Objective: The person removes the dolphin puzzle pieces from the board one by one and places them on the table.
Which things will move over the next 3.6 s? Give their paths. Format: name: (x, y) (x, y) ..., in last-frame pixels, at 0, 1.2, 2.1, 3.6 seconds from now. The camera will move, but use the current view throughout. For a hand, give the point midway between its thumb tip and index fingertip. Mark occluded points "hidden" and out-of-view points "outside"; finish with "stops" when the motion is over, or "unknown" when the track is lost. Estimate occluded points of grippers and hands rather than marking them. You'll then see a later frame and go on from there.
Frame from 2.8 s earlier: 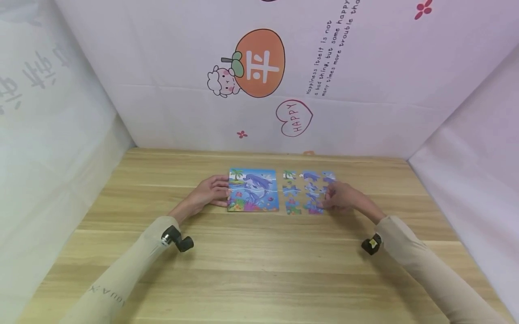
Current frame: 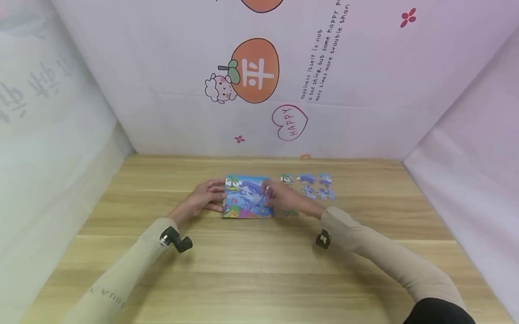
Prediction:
blue corner puzzle piece: (264, 208) (302, 200) (334, 208) (331, 211)
right hand: (267, 201) (306, 194) (341, 201) (344, 206)

